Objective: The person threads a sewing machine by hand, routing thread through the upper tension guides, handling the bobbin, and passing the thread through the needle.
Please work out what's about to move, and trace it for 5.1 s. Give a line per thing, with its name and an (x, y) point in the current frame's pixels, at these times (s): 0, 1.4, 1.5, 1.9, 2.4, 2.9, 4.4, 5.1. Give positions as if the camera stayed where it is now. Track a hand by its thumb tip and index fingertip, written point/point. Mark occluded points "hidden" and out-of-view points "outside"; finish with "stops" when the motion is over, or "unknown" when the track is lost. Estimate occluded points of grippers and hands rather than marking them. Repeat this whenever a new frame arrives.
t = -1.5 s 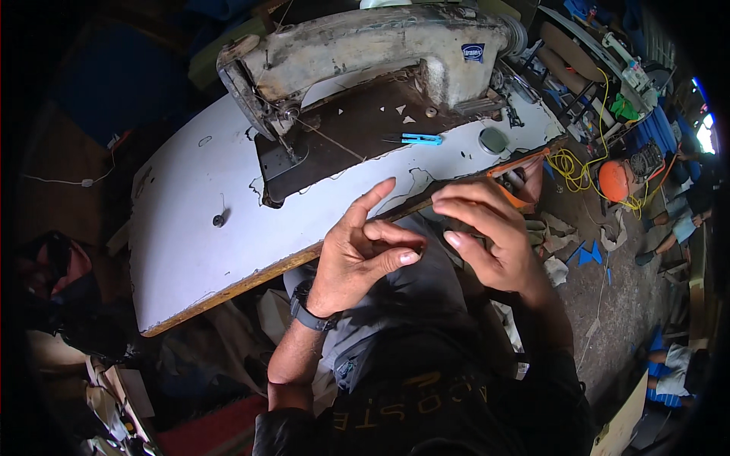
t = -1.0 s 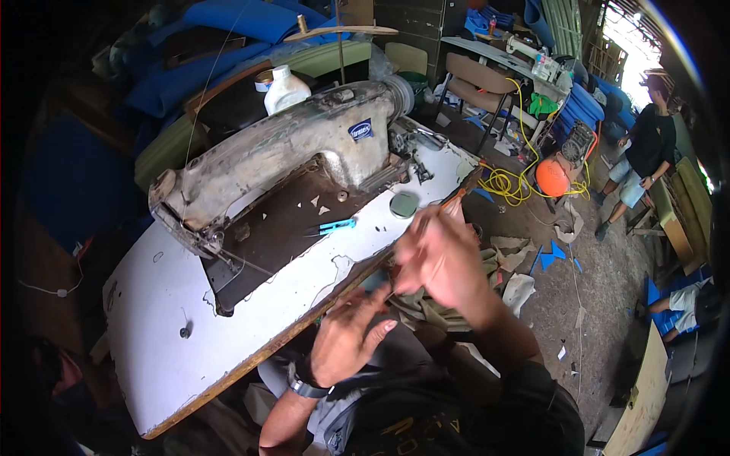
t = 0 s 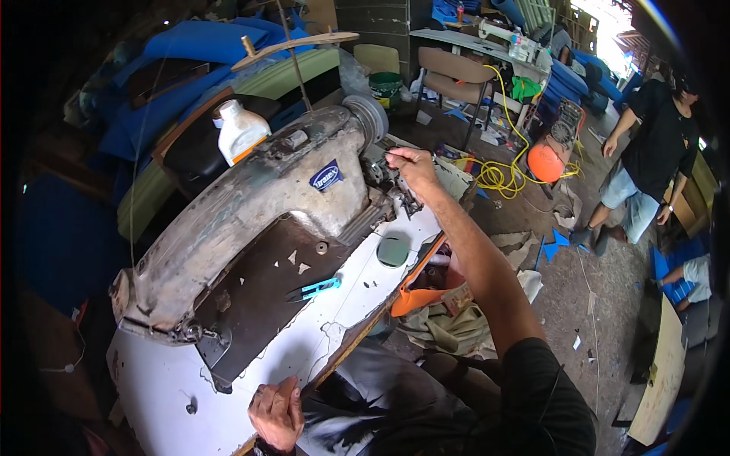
left hand: (296, 390)/(295, 381) (281, 382)/(276, 377) (281, 382)/(279, 380) (276, 380)/(268, 374) (269, 382)/(263, 374) (263, 388)/(257, 377) (286, 390)/(285, 383) (287, 392)/(286, 386)
right hand: (386, 156)/(386, 154) (363, 159)/(376, 161) (360, 161)/(376, 162) (353, 158)/(370, 163) (358, 158)/(373, 167) (363, 156)/(372, 163) (388, 156)/(386, 157) (395, 165)/(398, 169)

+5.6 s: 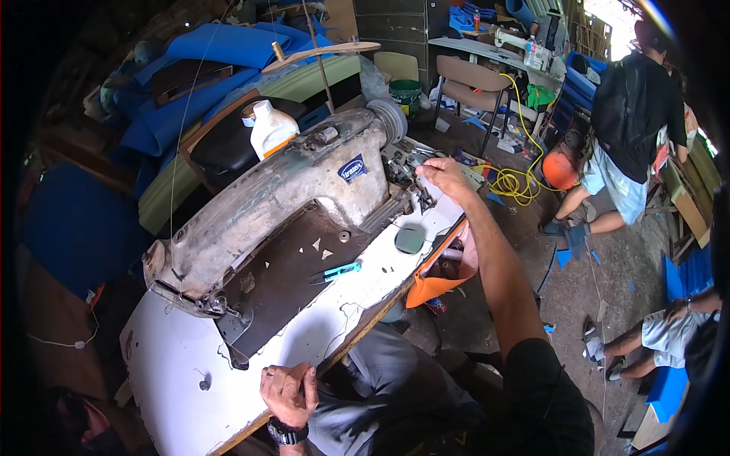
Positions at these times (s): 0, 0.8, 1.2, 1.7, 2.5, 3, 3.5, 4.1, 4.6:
thin sewing thread: hidden (328, 350) (331, 347) (335, 344) (339, 340) hidden hidden hidden (336, 343)
left hand: (309, 370)/(306, 367) (319, 369)/(313, 367) (313, 374)/(308, 373) (315, 372)/(312, 372) (320, 373)/(314, 373) (323, 374)/(316, 374) (312, 374)/(310, 372) (310, 373)/(307, 373) (323, 376)/(317, 375)
right hand: (416, 168)/(420, 175) (431, 163)/(429, 167) (418, 171)/(418, 174) (422, 169)/(422, 175) (422, 169)/(424, 174) (422, 171)/(425, 172) (415, 171)/(415, 171) (411, 172)/(416, 172) (421, 169)/(421, 172)

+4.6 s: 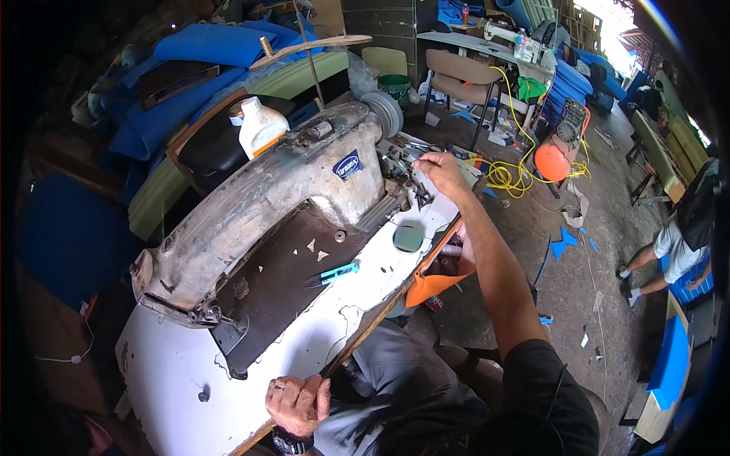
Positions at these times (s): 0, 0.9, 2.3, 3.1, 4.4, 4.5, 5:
left hand: (323, 382)/(317, 380) (328, 384)/(320, 382) (349, 396)/(324, 386) (350, 396)/(324, 387) (347, 394)/(325, 387) (343, 390)/(325, 387) (333, 386)/(326, 385)

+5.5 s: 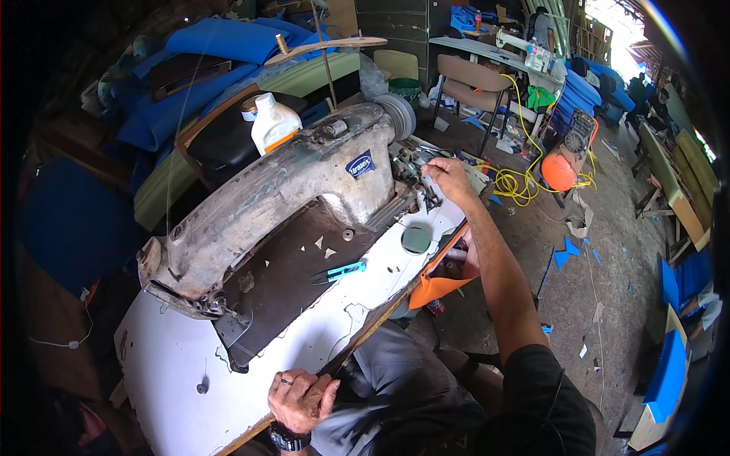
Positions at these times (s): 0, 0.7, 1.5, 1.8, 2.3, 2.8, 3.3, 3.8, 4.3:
light blue thread snips: (342, 271) (342, 271) (342, 271) (342, 271) (342, 271) (322, 273) hidden hidden hidden
thin sewing thread: (339, 342) hidden hidden (339, 394) (338, 398) (254, 409) (258, 403) (251, 410) (244, 400)
left hand: (335, 382)/(327, 381) (323, 383)/(318, 383) (305, 400)/(299, 400) (317, 438)/(311, 437) (321, 444)/(315, 444) (329, 440)/(325, 440) (334, 438)/(329, 439) (325, 442)/(319, 443) (301, 426)/(297, 430)
right hand: (424, 168)/(426, 174) (403, 166)/(403, 169) (409, 172)/(409, 177) (432, 167)/(428, 165) (442, 149)/(438, 146) (339, 271)/(329, 266) (431, 209)/(436, 201) (418, 212)/(427, 206) (431, 186)/(427, 177)

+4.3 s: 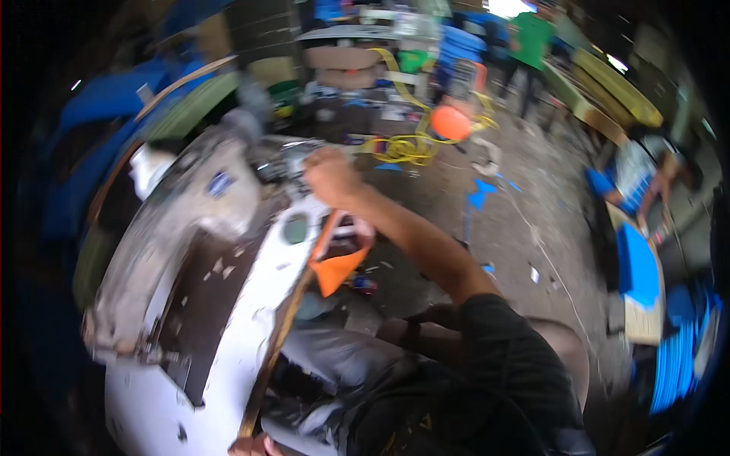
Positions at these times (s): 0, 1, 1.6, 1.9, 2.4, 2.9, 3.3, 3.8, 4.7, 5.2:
thin sewing thread: (211, 425) (189, 407) (191, 383) (194, 379) (189, 380) (188, 388) (191, 375) (193, 379) (226, 401) (244, 427)
left hand: (267, 435)/(266, 440) (256, 422)/(255, 433) (238, 407)/(235, 414) (241, 406)/(236, 411) (242, 406)/(237, 410) (275, 437)/(269, 441) (300, 442)/(298, 448) (296, 441)/(294, 447) outside (166, 374)/(173, 365)
right hand: (310, 178)/(305, 171) (138, 322)/(125, 326) (201, 340)/(190, 336) (192, 330)/(182, 326) (176, 307)/(178, 313) (166, 318)/(166, 315) (162, 331)/(159, 328) (163, 316)/(165, 318) (185, 373)/(181, 371) (267, 421)/(261, 423)

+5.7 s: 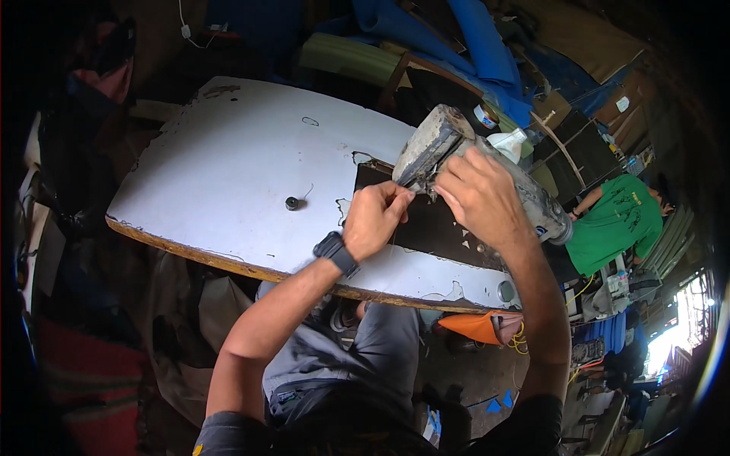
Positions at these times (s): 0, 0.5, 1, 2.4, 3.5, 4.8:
thin sewing thread: (416, 190) (402, 173) (395, 223) (402, 235) (425, 261) (387, 209)
left hand: (408, 196)/(405, 205) (383, 167)/(392, 176) (394, 236)/(394, 252) (404, 350)/(404, 343) (460, 446)/(495, 433) (377, 204)/(376, 203)
right hand: (442, 195)/(443, 186) (437, 168)/(435, 162) (428, 231)/(415, 218) (419, 292)/(432, 263) (517, 449)/(529, 434) (391, 211)/(391, 210)

